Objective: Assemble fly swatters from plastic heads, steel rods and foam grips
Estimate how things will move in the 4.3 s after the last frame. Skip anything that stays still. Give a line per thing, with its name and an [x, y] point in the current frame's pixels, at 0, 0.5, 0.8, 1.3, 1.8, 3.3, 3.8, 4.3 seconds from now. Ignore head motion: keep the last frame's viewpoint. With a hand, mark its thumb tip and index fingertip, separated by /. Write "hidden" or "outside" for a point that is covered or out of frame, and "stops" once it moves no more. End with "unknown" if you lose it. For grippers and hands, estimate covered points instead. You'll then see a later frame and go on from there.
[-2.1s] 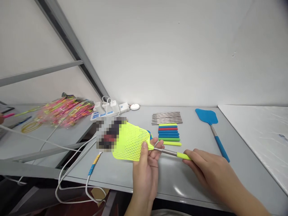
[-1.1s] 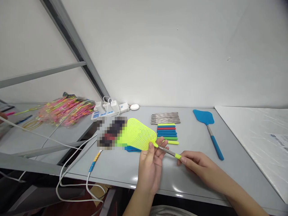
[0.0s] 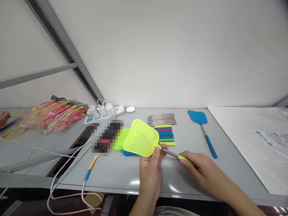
assembled neon yellow fly swatter: [159, 147] [158, 155] [147, 153] [139, 162] [137, 162] [130, 149] [133, 150] [155, 132]
left hand: [158, 147]/[161, 142] [157, 155]/[157, 152] [142, 153]/[144, 148] [147, 164]/[153, 164] [175, 166]/[181, 164] [159, 153]/[168, 153] [143, 153]/[154, 156] [170, 128]/[174, 130]
right hand: [181, 160]/[181, 166] [182, 167]/[186, 174] [189, 168]/[184, 162] [183, 173]/[190, 179] [186, 172]/[192, 176] [226, 166]/[229, 169] [225, 168]/[225, 170] [220, 145]/[217, 144]

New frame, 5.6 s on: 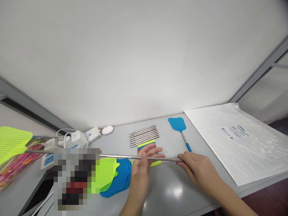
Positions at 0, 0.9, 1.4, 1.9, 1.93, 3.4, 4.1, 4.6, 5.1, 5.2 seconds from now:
assembled neon yellow fly swatter: [108, 156] [143, 161] [143, 166] [150, 147] [153, 144] [180, 135] [179, 138] stops
neon yellow swatter head: [105, 172] [105, 172] [105, 172] [105, 172] [105, 172] [105, 172] [107, 171] [110, 171] [114, 173] [117, 174]
left hand: [144, 151]/[154, 145] [84, 164]/[98, 160] [141, 164]/[155, 164] [151, 147]/[161, 147] [158, 147]/[167, 147] [194, 166]/[193, 152] [113, 189]/[115, 176] [118, 188]/[117, 172] [120, 189]/[120, 175] [122, 190]/[121, 176]
right hand: [179, 162]/[180, 163] [202, 157]/[199, 153] [163, 172]/[162, 172] [175, 174]/[171, 170] [177, 173]/[173, 168] [192, 154]/[189, 150] [157, 174]/[153, 168] [137, 184]/[128, 182] [140, 182]/[133, 182] [138, 184]/[133, 182]

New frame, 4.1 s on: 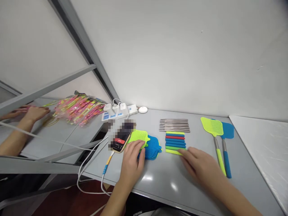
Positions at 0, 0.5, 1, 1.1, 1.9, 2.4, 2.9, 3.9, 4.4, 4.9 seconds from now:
neon yellow swatter head: [139, 138] [140, 139] [143, 143] [144, 144] [141, 145] [190, 175] [182, 166] [172, 160] stops
telescopic steel rod: [174, 119] [174, 119] [174, 119] [174, 119] [171, 118] [170, 116] [211, 134] [200, 150] [226, 154] [233, 157]
neon yellow foam grip: [174, 152] [174, 152] [174, 152] [174, 152] [174, 152] [174, 152] [174, 152] [185, 150] [192, 161] [197, 164]
left hand: [145, 152]/[148, 144] [147, 153]/[147, 142] [148, 154]/[149, 145] [150, 156]/[150, 147] [142, 151]/[144, 147] [195, 186]/[194, 185] [196, 192]/[194, 184] [185, 161]/[187, 154] [189, 167]/[192, 162] [193, 171]/[197, 164]
right hand: [184, 159]/[180, 153] [162, 158]/[155, 153] [165, 158]/[159, 155] [162, 158]/[159, 156] [182, 117]/[180, 118] [178, 115]/[177, 117] [205, 141]/[203, 148] [191, 157]/[188, 156] [221, 151]/[206, 153] [226, 151]/[218, 159]

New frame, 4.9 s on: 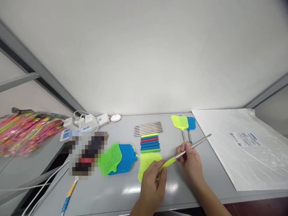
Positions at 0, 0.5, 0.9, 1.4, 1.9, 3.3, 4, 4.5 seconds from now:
telescopic steel rod: [193, 147] [187, 152] [195, 157] [181, 149] [178, 147] [185, 149] [147, 180] [172, 199]
neon yellow foam grip: [168, 163] [168, 166] [174, 161] [171, 155] hidden [173, 163] [155, 156] hidden
blue swatter head: [126, 157] [126, 157] [126, 157] [126, 157] [126, 157] [126, 157] [130, 163] [147, 164]
left hand: [165, 171]/[168, 162] [165, 173]/[169, 165] [167, 174]/[171, 162] [164, 173]/[170, 168] [165, 172]/[171, 166] [161, 174]/[166, 168] [111, 176]/[112, 164] [148, 178]/[152, 163]
right hand: [187, 143]/[183, 152] [183, 147]/[174, 147] [184, 146]/[181, 157] [173, 143]/[173, 153] [170, 143]/[171, 154] [180, 143]/[180, 155] [151, 163]/[138, 161] [167, 169]/[156, 163]

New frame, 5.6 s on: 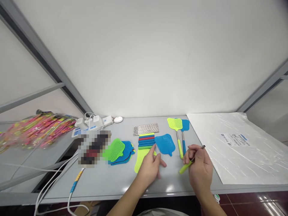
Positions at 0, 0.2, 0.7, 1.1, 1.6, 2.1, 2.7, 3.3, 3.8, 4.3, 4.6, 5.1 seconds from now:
neon yellow swatter head: [143, 160] [148, 157] [147, 170] [147, 169] [147, 170] [139, 175] [132, 163] [128, 146] [118, 137] [119, 141] [114, 148] [86, 149]
telescopic steel rod: [197, 154] [190, 157] [166, 165] [169, 175] [169, 177] [164, 178] [160, 176] [152, 166] [139, 148] [140, 151] [139, 152] [131, 157]
neon yellow foam grip: [185, 167] [181, 168] [177, 173] hidden hidden hidden hidden hidden [152, 154] [153, 156] [147, 154] [152, 158]
left hand: [160, 154]/[158, 146] [153, 165]/[158, 157] [146, 185]/[148, 174] [150, 188]/[149, 173] [150, 188]/[149, 175] [129, 176]/[134, 175] [134, 171]/[141, 161] [134, 153]/[145, 152] [125, 138]/[130, 136] [128, 144]/[134, 143] [128, 148]/[133, 149] [102, 149]/[110, 149]
right hand: [198, 149]/[188, 148] [190, 155]/[183, 152] [175, 175]/[170, 165] [181, 179]/[175, 172] [181, 181]/[175, 174] [175, 184]/[171, 176] [176, 183]/[170, 175] [157, 169]/[157, 181] [152, 157]/[151, 164] [149, 156]/[149, 158] [146, 156]/[146, 156] [155, 161]/[156, 166]

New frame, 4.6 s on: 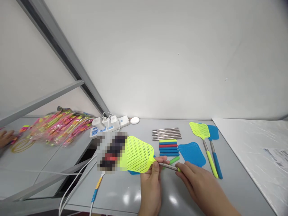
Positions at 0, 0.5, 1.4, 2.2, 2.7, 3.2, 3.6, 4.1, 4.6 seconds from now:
neon yellow swatter head: [136, 155] [107, 156] [86, 147] [68, 129] [69, 106] [68, 138] [88, 134] [98, 141] [129, 146]
telescopic steel rod: [168, 166] [162, 173] [161, 167] [151, 152] [144, 145] [144, 148] [158, 153] [165, 157] [173, 165]
neon yellow foam grip: [180, 170] [191, 180] [258, 199] outside [272, 182] [268, 160] [283, 178] [273, 179] hidden
left hand: [156, 160]/[161, 161] [131, 163]/[138, 162] [139, 160]/[147, 158] [129, 144]/[138, 146] [168, 147]/[177, 153] [138, 144]/[149, 143] [170, 151]/[183, 155] [110, 143]/[125, 133] [137, 149]/[148, 140]
right hand: [178, 173]/[176, 171] [190, 180]/[191, 186] [200, 182]/[204, 185] [234, 175]/[235, 177] [215, 168]/[217, 172] [220, 159]/[218, 157] [216, 163]/[215, 164] [214, 167]/[212, 169] [195, 172]/[202, 179]

